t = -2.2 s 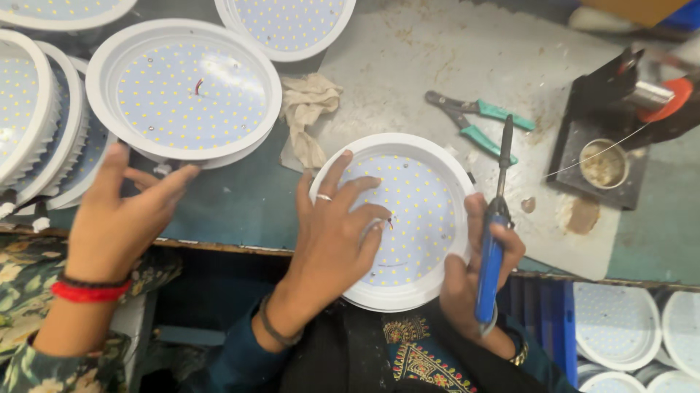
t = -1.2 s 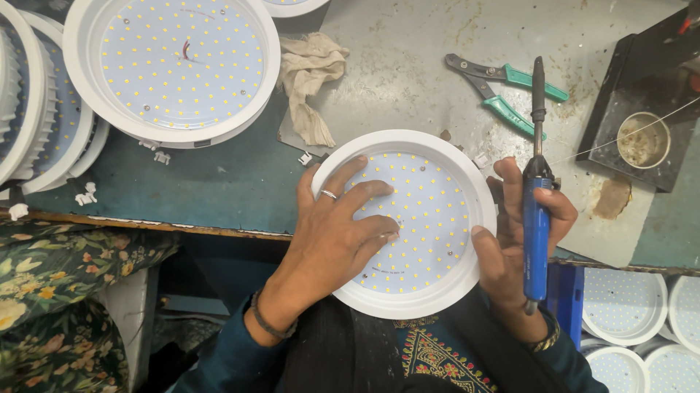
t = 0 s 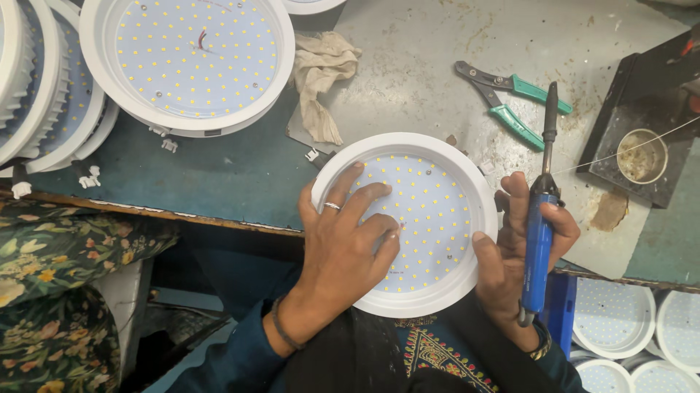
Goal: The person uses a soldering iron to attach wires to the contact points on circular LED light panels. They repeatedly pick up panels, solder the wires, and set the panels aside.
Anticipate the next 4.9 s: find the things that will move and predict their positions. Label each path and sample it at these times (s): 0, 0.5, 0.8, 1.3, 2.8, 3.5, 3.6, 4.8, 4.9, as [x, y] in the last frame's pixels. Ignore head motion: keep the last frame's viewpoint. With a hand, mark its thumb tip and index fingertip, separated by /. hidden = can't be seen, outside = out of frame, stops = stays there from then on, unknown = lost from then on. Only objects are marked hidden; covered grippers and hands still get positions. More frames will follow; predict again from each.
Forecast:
blue soldering iron: [541, 201] [609, 248] [570, 291] [544, 287] [554, 286] [558, 283] [556, 285] stops
right hand: [480, 237]/[539, 216] [613, 306]/[646, 256] [599, 300]/[599, 283] [536, 282]/[531, 261] [546, 280]/[540, 260] [553, 280]/[548, 259] [546, 279]/[540, 260] [535, 275]/[531, 261] [533, 276]/[533, 260]

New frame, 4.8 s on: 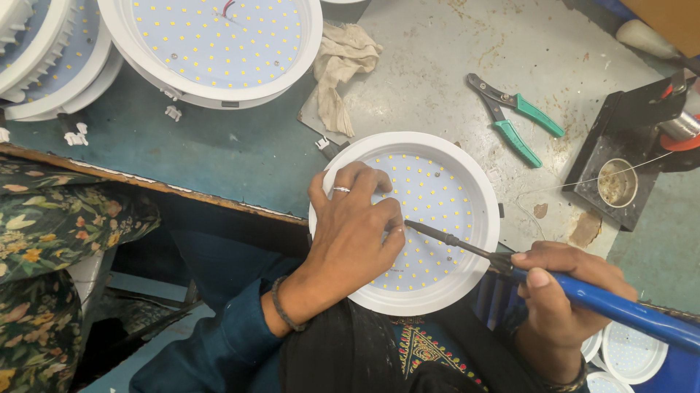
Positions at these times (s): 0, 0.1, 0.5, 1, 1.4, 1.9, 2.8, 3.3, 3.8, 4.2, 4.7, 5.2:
blue soldering iron: [547, 279] [548, 281] [563, 276] [538, 246] [553, 219] [537, 226] [529, 194] [572, 177] [593, 184] [578, 177] [575, 144] [564, 196]
round white LED panel: [405, 223] [405, 224] [405, 223] [419, 234] [465, 69] outside hidden hidden hidden hidden hidden hidden
round white LED panel: hidden hidden hidden hidden [425, 223] [432, 225] [416, 221] [435, 216] [462, 183] [463, 189] [463, 181] [464, 180]
left hand: [398, 231]/[394, 229] [398, 231]/[394, 228] [398, 231]/[393, 228] [383, 169]/[379, 143] [379, 30]/outside outside [403, 223]/[407, 219] [424, 218]/[425, 212] [449, 182]/[453, 172] [450, 184]/[449, 183] [458, 175]/[455, 168] [461, 171]/[456, 162]
right hand: [535, 270]/[527, 258] [533, 271]/[529, 257] [575, 277]/[585, 263] [530, 290]/[548, 255] [502, 249]/[545, 223] [485, 239]/[539, 222] [470, 230]/[521, 200] [499, 213]/[566, 177] [519, 203]/[589, 171] [517, 215]/[571, 170] [524, 192]/[569, 141] [495, 233]/[560, 192]

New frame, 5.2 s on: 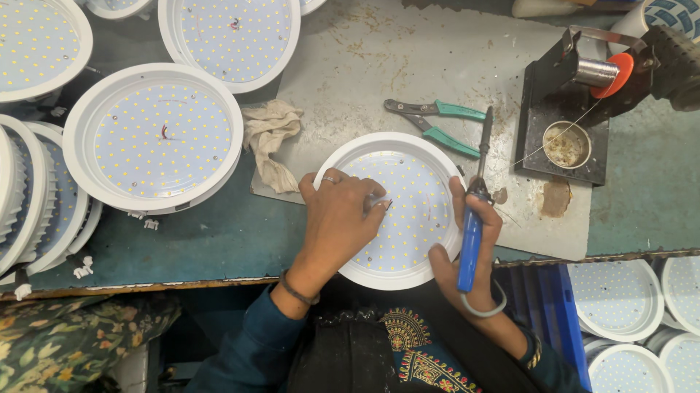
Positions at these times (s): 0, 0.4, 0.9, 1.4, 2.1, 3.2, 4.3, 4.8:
blue soldering iron: [476, 200] [465, 165] [463, 146] [457, 153] [459, 153] [539, 230] [516, 227] [527, 168]
round white LED panel: [389, 211] [388, 208] [381, 194] [380, 195] [381, 194] [380, 201] [381, 201] [372, 210]
left hand: [385, 204]/[381, 197] [383, 198]/[376, 196] [378, 198]/[382, 193] [379, 202]/[379, 201] [375, 199]/[374, 198] [369, 206]/[369, 207] [368, 205]/[370, 206] [339, 279]/[328, 246]
right hand: [437, 247]/[464, 199] [450, 223]/[459, 165] [446, 199]/[454, 143] [443, 203]/[448, 150] [443, 203]/[447, 146] [549, 232]/[541, 215] [509, 221]/[500, 211] [536, 189]/[534, 149]

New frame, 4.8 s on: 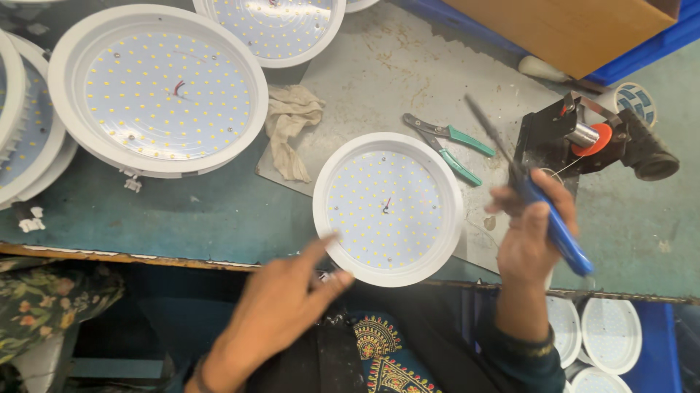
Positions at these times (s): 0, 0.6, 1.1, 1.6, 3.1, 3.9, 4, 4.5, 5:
blue soldering iron: [529, 190] [461, 194] [443, 237] [440, 216] [439, 217] [491, 267] [486, 270] [477, 269] [481, 270]
round white LED panel: [387, 209] [386, 220] [365, 232] stops
left hand: [347, 271]/[334, 238] [368, 155]/[395, 137] [366, 243]/[366, 238] [369, 238]/[367, 235] [367, 238]/[362, 237] [362, 239]/[357, 241] stops
right hand: [539, 207]/[534, 176] [441, 223]/[456, 201] [423, 267]/[437, 244] [425, 250]/[433, 223] [425, 248]/[432, 220] [497, 268]/[490, 254] [486, 267]/[478, 259] [472, 264]/[467, 258] [474, 260]/[469, 258]

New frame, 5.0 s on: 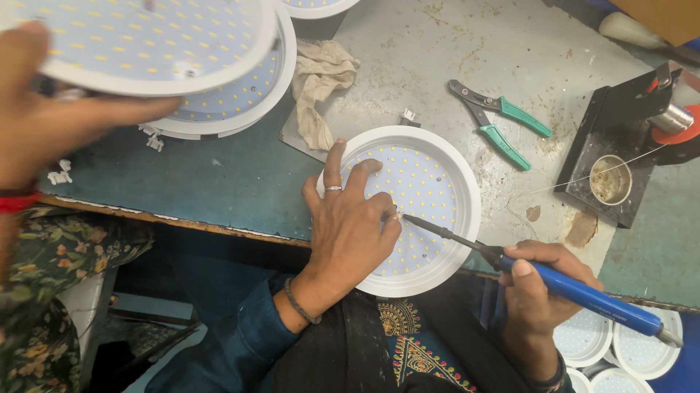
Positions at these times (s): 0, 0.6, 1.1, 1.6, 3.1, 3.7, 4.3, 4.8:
blue soldering iron: [527, 271] [527, 270] [524, 267] [534, 265] [587, 218] [555, 223] [530, 214] [644, 240]
round white LED panel: [396, 211] [397, 212] [398, 212] [398, 209] outside hidden hidden hidden
stack of round white LED panels: [186, 55] [186, 55] [186, 55] [186, 55] [186, 55] [186, 55] [211, 21] [419, 190]
left hand: [391, 219]/[386, 216] [394, 221]/[390, 217] [394, 218]/[389, 216] [393, 219]/[389, 213] outside [103, 73]/[33, 58] [183, 95]/[183, 68] [342, 248]/[317, 171]
right hand: [522, 260]/[515, 254] [523, 261]/[516, 254] [520, 256]/[512, 250] [535, 260]/[526, 252] [593, 246]/[590, 224] [554, 250]/[564, 217] [529, 243]/[537, 208] [603, 296]/[638, 251]

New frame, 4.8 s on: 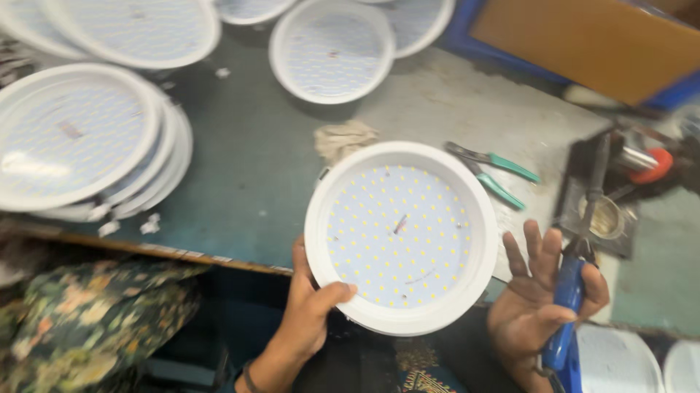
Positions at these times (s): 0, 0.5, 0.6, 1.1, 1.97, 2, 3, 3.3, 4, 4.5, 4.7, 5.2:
blue soldering iron: [575, 260] [543, 243] [546, 247] [543, 270] [549, 269] [549, 270] [558, 275] [588, 289] [571, 321] [571, 324] [576, 321] [571, 325]
stack of round white LED panels: [400, 235] [445, 268] [443, 265] [438, 263] [440, 263] [440, 264] [445, 267] [452, 264] [445, 267] [441, 267] stops
left hand: [346, 288]/[324, 230] [383, 254]/[371, 197] [399, 252]/[396, 212] [446, 275]/[448, 269] [452, 278]/[448, 272] [451, 277]/[447, 272] [445, 276]/[435, 271] [441, 274]/[433, 272] stops
right hand: [555, 307]/[578, 271] [501, 289]/[552, 235] [498, 294]/[550, 245] [490, 302]/[546, 272] [496, 305]/[549, 277] [496, 305]/[549, 277] [503, 309]/[560, 284] [578, 323]/[607, 299] [584, 318]/[592, 317] [595, 325]/[597, 324] [578, 322]/[602, 319] [587, 321]/[587, 322]

